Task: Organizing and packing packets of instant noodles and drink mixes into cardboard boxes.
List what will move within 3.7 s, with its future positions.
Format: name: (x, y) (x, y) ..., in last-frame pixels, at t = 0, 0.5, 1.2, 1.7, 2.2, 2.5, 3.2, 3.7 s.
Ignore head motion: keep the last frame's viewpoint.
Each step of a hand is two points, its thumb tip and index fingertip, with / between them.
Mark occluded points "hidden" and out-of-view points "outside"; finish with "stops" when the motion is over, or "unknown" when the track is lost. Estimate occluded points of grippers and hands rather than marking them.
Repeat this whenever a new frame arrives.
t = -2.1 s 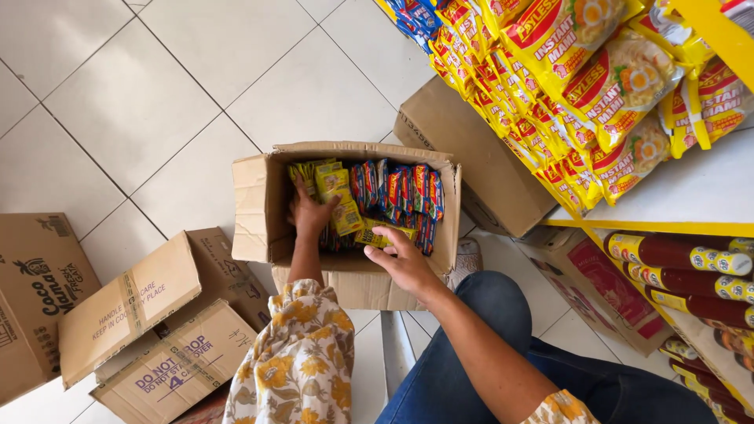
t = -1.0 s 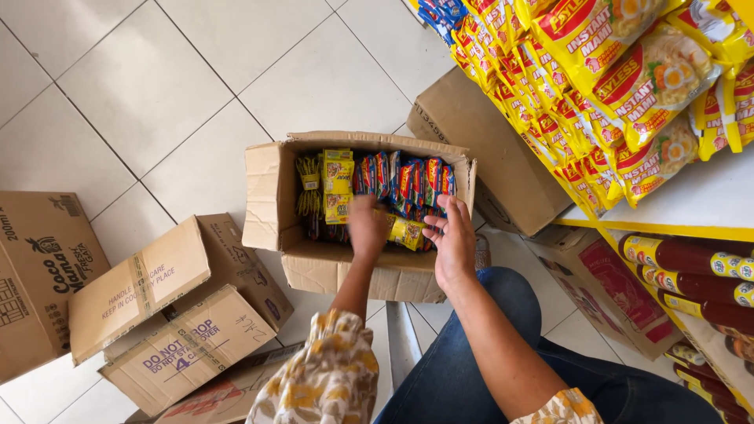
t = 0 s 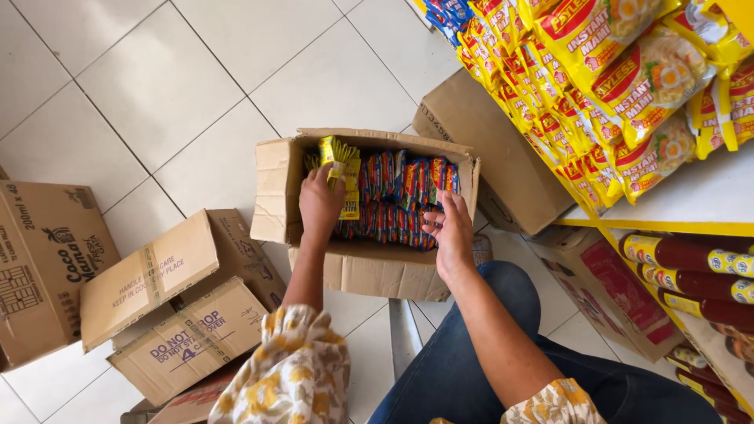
cardboard box filled with sachets: (370, 210) (368, 196) (389, 123) (386, 172) stops
banded bundle of yellow sachets: (335, 165) (351, 96) (351, 96) (351, 96) (351, 96) hidden hidden hidden
gray plastic chair: (404, 336) (404, 336) (404, 336) (404, 336) (404, 336) (404, 336) (404, 336) outside
left hand: (345, 182)/(329, 164) (391, 238)/(385, 242) (365, 153)/(344, 142) (376, 353)/(366, 359) (521, 335)/(501, 348) outside outside (590, 403)/(580, 387)
right hand: (448, 197)/(439, 193) (450, 195)/(442, 192) (455, 196)/(440, 192) (540, 313)/(513, 302) outside outside outside outside

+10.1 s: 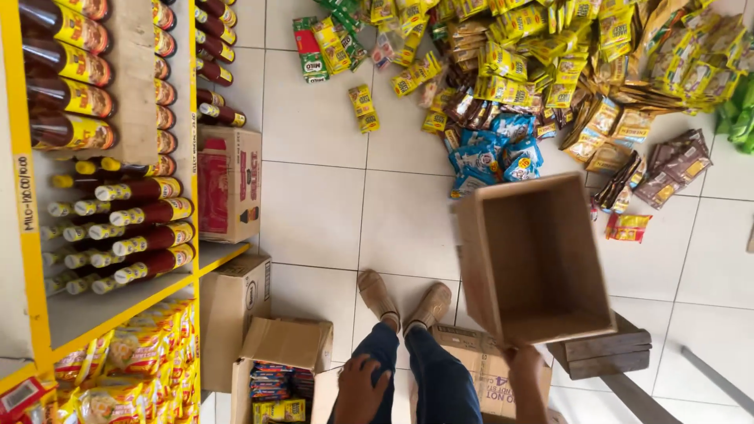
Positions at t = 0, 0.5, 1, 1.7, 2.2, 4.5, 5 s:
plain open cardboard box: (536, 259) (293, 214) (252, 213) (280, 192) (312, 192) hidden (296, 172)
small dark wooden stool: (603, 347) (603, 347) (565, 345) (562, 323) (564, 345) hidden hidden
green Milo bundle with red band: (310, 49) (310, 49) (310, 49) (310, 49) (310, 49) (349, 70) (359, 111)
yellow Magic Sarap sachet bundle: (331, 45) (331, 45) (331, 45) (331, 45) (331, 45) (376, 70) (376, 95)
left hand: (385, 378)/(376, 365) (320, 272)/(311, 266) (257, 274)/(245, 272) (270, 254)/(269, 258) (273, 241)/(268, 236) unknown
right hand: (504, 342)/(506, 338) (415, 304)/(420, 290) (536, 326)/(533, 311) (542, 332)/(538, 323) (543, 361)/(538, 352) (353, 92)/(343, 90) (392, 130)/(390, 126)

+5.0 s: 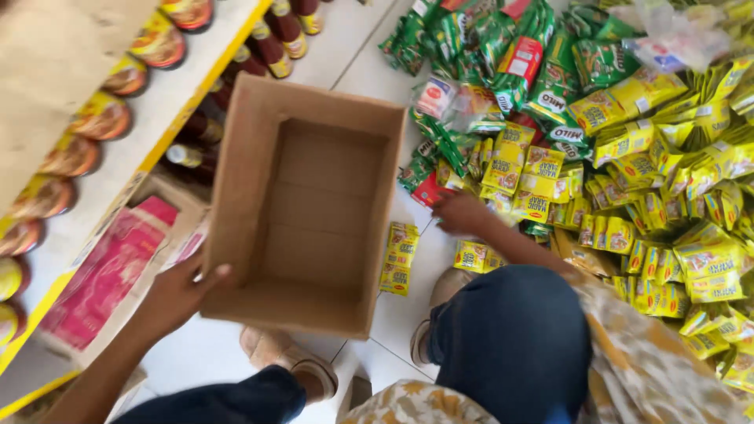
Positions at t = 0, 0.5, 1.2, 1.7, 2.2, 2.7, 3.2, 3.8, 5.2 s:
plain open cardboard box: (306, 206) (326, 178) (325, 168) (327, 171) (341, 207) (318, 188) (297, 195) (315, 190) (302, 168)
green Milo bundle with red band: (426, 186) (439, 200) stops
yellow Magic Sarap sachet bundle: (454, 179) (453, 154) stops
left hand: (223, 265)/(210, 256) (296, 223)/(292, 208) (257, 231)/(213, 237) (294, 203)/(229, 156) (266, 200)/(247, 174) (353, 256)/(341, 251) (289, 249)/(249, 261) (275, 266)/(233, 229) (249, 245)/(209, 208)
right hand: (444, 222)/(442, 216) (344, 233)/(352, 220) (371, 238)/(381, 232) (361, 239)/(369, 235) (408, 288)/(419, 262) (374, 212)/(385, 205) (392, 145)/(409, 105) (387, 155)/(378, 138) (403, 84)/(403, 79)

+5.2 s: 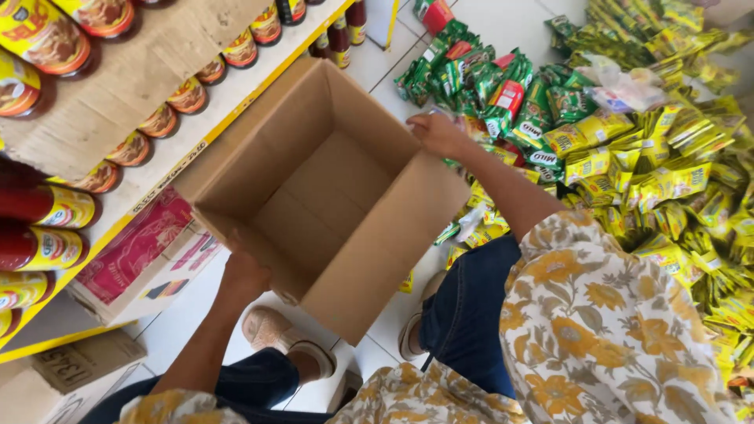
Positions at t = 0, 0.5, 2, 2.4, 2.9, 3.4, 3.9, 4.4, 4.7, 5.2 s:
plain open cardboard box: (318, 194) (315, 212) (319, 168) (319, 171) (319, 153) stops
green Milo bundle with red band: (438, 234) (438, 234) (438, 234) (429, 203) (441, 207) (472, 215) (489, 209) (505, 166) (485, 187) (477, 220)
folded strip of green Milo sachets: (534, 115) (534, 115) (534, 115) (534, 115) (534, 115) (534, 115) (514, 97) (531, 121) (535, 140) (518, 125)
left hand: (261, 264)/(225, 226) (244, 236)/(207, 199) (380, 218)/(371, 211) (392, 224)/(396, 186) (444, 201)/(431, 206) (469, 205)/(464, 204) (485, 199)/(481, 198) (502, 162)/(492, 147) (481, 182)/(475, 171) (475, 214)/(466, 201)
right hand: (413, 129)/(412, 125) (405, 149)/(405, 135) (488, 239)/(489, 228) (436, 234)/(440, 213) (450, 221)/(449, 206) (526, 176)/(521, 186) (521, 103)/(502, 109) (536, 145)/(532, 141) (548, 171)/(569, 160) (508, 143)/(536, 128)

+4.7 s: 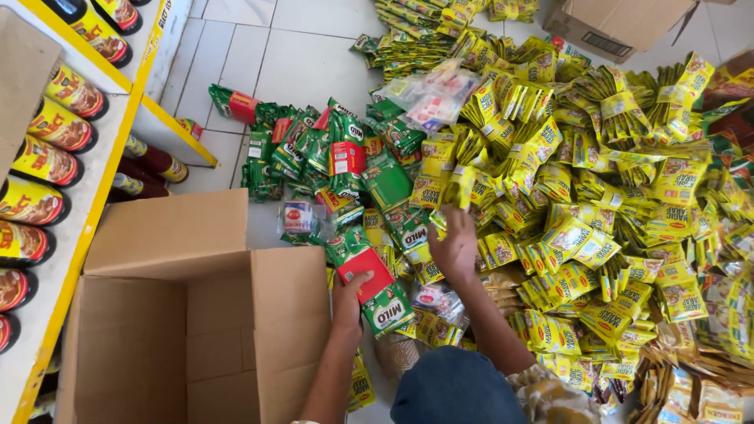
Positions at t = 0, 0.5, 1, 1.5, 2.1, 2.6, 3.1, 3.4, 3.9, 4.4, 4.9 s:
green Milo bundle with red band: (370, 281) (374, 334) (349, 338) (339, 360) (343, 381) outside outside outside (223, 396) (257, 341) (265, 321)
folded strip of green Milo sachets: (398, 206) (387, 186) (396, 232) (412, 218) (358, 238) (313, 345) (317, 292) (277, 291) (357, 227) (291, 294) (292, 287)
left hand: (367, 275)/(360, 261) (372, 315)/(364, 299) (328, 322)/(346, 285) (316, 339)/(340, 291) (323, 368)/(334, 296) (333, 418)/(326, 343) (341, 418)/(326, 359) (321, 418)/(319, 357) (219, 364)/(227, 338) (280, 328)/(255, 322) (288, 328)/(270, 308)
right hand: (427, 226)/(438, 209) (387, 207)/(406, 180) (435, 242)/(418, 207) (416, 258)/(410, 195) (381, 313)/(377, 230) (327, 378)/(290, 257) (321, 280)/(317, 220) (305, 318)/(287, 262) (353, 241)/(342, 223) (285, 311)/(287, 279) (287, 315)/(288, 270)

